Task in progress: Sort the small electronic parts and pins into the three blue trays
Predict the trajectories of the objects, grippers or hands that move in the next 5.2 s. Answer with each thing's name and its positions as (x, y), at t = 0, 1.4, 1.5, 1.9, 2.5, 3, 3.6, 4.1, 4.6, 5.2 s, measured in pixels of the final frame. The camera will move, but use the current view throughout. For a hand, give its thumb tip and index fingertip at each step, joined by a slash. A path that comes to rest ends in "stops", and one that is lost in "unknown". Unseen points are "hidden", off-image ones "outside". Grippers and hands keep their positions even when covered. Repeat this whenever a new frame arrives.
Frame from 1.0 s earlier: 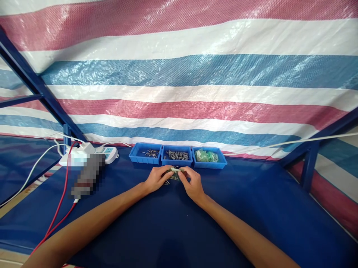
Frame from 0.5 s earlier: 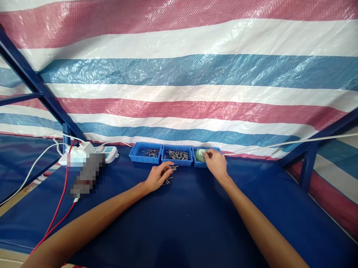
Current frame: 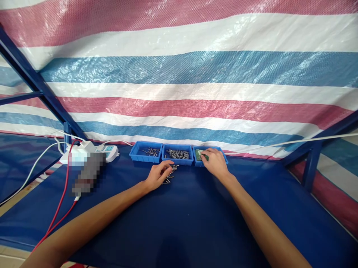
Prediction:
right hand: (203, 155)/(200, 155) (179, 170)/(178, 171) (179, 168)/(177, 168) (179, 171)/(177, 169) (179, 171)/(176, 168) (180, 171)/(176, 166) (180, 171)/(175, 168) (181, 170)/(177, 175) (183, 170)/(182, 179) (183, 170)/(182, 180)

